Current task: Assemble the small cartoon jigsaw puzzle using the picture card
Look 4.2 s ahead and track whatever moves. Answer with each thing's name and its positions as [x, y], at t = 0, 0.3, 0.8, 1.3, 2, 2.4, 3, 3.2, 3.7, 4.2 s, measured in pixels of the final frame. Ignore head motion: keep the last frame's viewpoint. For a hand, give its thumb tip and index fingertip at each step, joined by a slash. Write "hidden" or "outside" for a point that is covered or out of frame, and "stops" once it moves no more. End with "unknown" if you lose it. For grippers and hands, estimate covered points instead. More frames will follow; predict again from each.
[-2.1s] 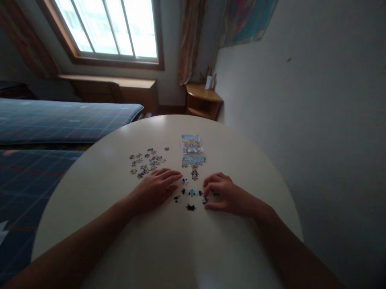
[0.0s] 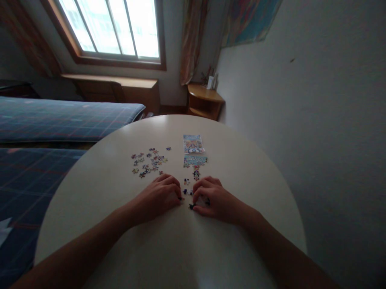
left hand: [179, 201]/[180, 199] [182, 206]/[183, 206] [184, 206]/[185, 207] [183, 201]/[189, 201] [190, 209]/[193, 202] [187, 217]/[196, 209] [186, 219]/[196, 208] [186, 219]/[197, 208] [186, 219]/[196, 208] [185, 210]/[194, 204]
right hand: [194, 210]/[195, 205] [195, 209]/[195, 205] [194, 208]/[195, 204] [194, 209]/[196, 205] [201, 199]/[201, 200] [202, 202]/[202, 201] [200, 202]/[200, 197] [199, 208]/[198, 201] [198, 207]/[197, 202] [200, 209]/[199, 209]

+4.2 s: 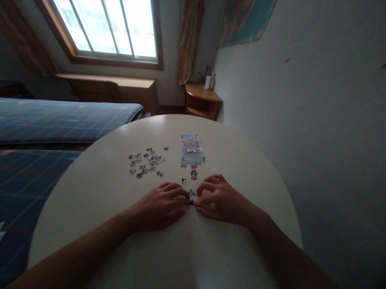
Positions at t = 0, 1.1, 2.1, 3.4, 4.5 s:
left hand: [183, 210]/[191, 204] [179, 193]/[180, 197] [186, 203]/[189, 199] [180, 207]/[183, 208] [181, 204]/[191, 199]
right hand: [198, 209]/[197, 208] [196, 208]/[194, 203] [192, 200]/[192, 201] [194, 204]/[192, 203] [194, 201]/[194, 197]

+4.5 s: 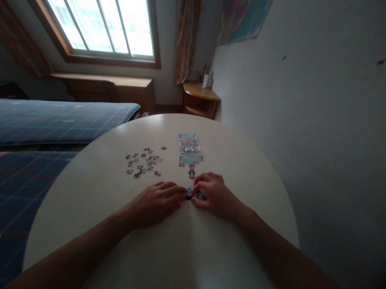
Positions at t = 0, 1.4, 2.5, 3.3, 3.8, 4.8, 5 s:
dark blue corner puzzle piece: hidden [196, 197] [196, 197] [196, 197] [196, 199] [200, 205] [200, 205]
navy and white puzzle piece: hidden [197, 191] [197, 191] [197, 191] [198, 193] [201, 199] [201, 199]
blue patterned puzzle piece: [204, 199] [204, 199] [204, 199] [204, 195] [201, 187] [194, 189] [194, 189]
left hand: [179, 204]/[189, 198] [182, 208]/[190, 198] [183, 215]/[193, 199] [183, 217]/[194, 202] [183, 218]/[194, 202] [184, 225]/[193, 208] [185, 224]/[194, 208]
right hand: [193, 200]/[192, 196] [208, 203]/[205, 193] [211, 205]/[206, 196] [208, 199]/[205, 196] [202, 186]/[200, 187] [197, 189]/[190, 187] [196, 188]/[189, 188]

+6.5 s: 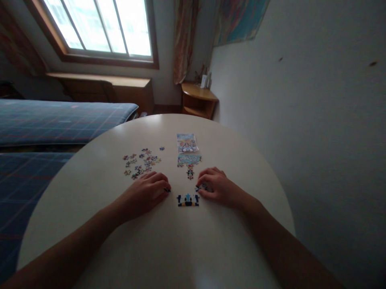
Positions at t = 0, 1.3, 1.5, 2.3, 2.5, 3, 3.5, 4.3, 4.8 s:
black and white puzzle piece: [168, 189] hidden hidden hidden hidden hidden [167, 191] [179, 190] [180, 192]
left hand: [167, 192]/[170, 192] [179, 225]/[194, 209] [180, 225]/[194, 209] [179, 225]/[194, 209] [179, 224]/[194, 209] [171, 198]/[178, 196] [166, 193]/[167, 192] [176, 188]/[178, 186] [178, 190]/[181, 188]
right hand: [200, 192]/[198, 188] [198, 191]/[198, 191] [196, 190]/[190, 186] [195, 194]/[192, 192] [196, 189]/[194, 189] [208, 183]/[206, 185] [209, 182]/[207, 184] [190, 203]/[187, 196] [190, 203]/[187, 196]

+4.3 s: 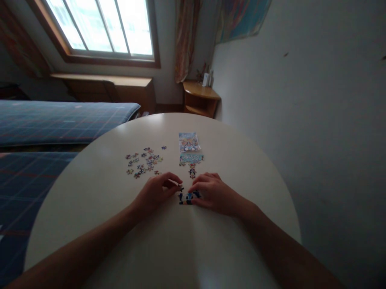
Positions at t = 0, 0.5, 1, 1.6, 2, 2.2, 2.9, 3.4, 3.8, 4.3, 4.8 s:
left hand: [178, 187]/[180, 185] [180, 189]/[183, 187] [182, 188]/[186, 189] [180, 192]/[185, 192] [177, 197]/[186, 194] [177, 201]/[186, 198] [176, 207]/[183, 204] [177, 215]/[188, 207] [183, 204]/[193, 200] [185, 198]/[192, 197] [185, 208]/[190, 205]
right hand: [193, 202]/[190, 195] [192, 202]/[189, 195] [193, 202]/[190, 196] [205, 187]/[201, 184] [210, 193]/[206, 185] [212, 192]/[209, 183] [217, 194]/[215, 190] [212, 195]/[210, 191] [200, 188]/[193, 190] [197, 190]/[192, 191] [195, 190]/[189, 189]

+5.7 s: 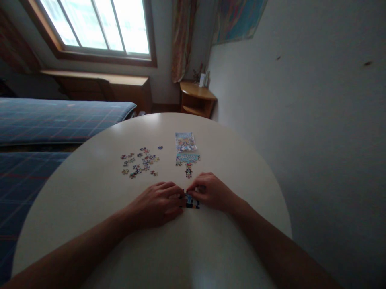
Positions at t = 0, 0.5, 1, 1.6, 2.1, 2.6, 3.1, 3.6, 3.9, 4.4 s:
black and yellow edge puzzle piece: [189, 206] [189, 206] [189, 205] [190, 191] stops
dark blue corner puzzle piece: [197, 206] [197, 206] [197, 207] [197, 191] hidden hidden hidden hidden hidden hidden
light blue puzzle piece: [189, 199] [189, 199] [190, 200] [189, 185] stops
navy and white puzzle piece: hidden hidden [198, 201] [197, 186] stops
blue patterned puzzle piece: hidden hidden [196, 194] hidden hidden [195, 181] stops
left hand: [180, 208]/[187, 205] [180, 208]/[187, 204] [180, 211]/[189, 204] [179, 200]/[189, 191] [179, 199]/[188, 188] [179, 188]/[182, 181] [180, 189]/[182, 181] stops
right hand: [190, 193]/[187, 193] [189, 195]/[189, 195] [197, 188]/[195, 187] [194, 196]/[192, 182] [193, 193]/[195, 178] stops

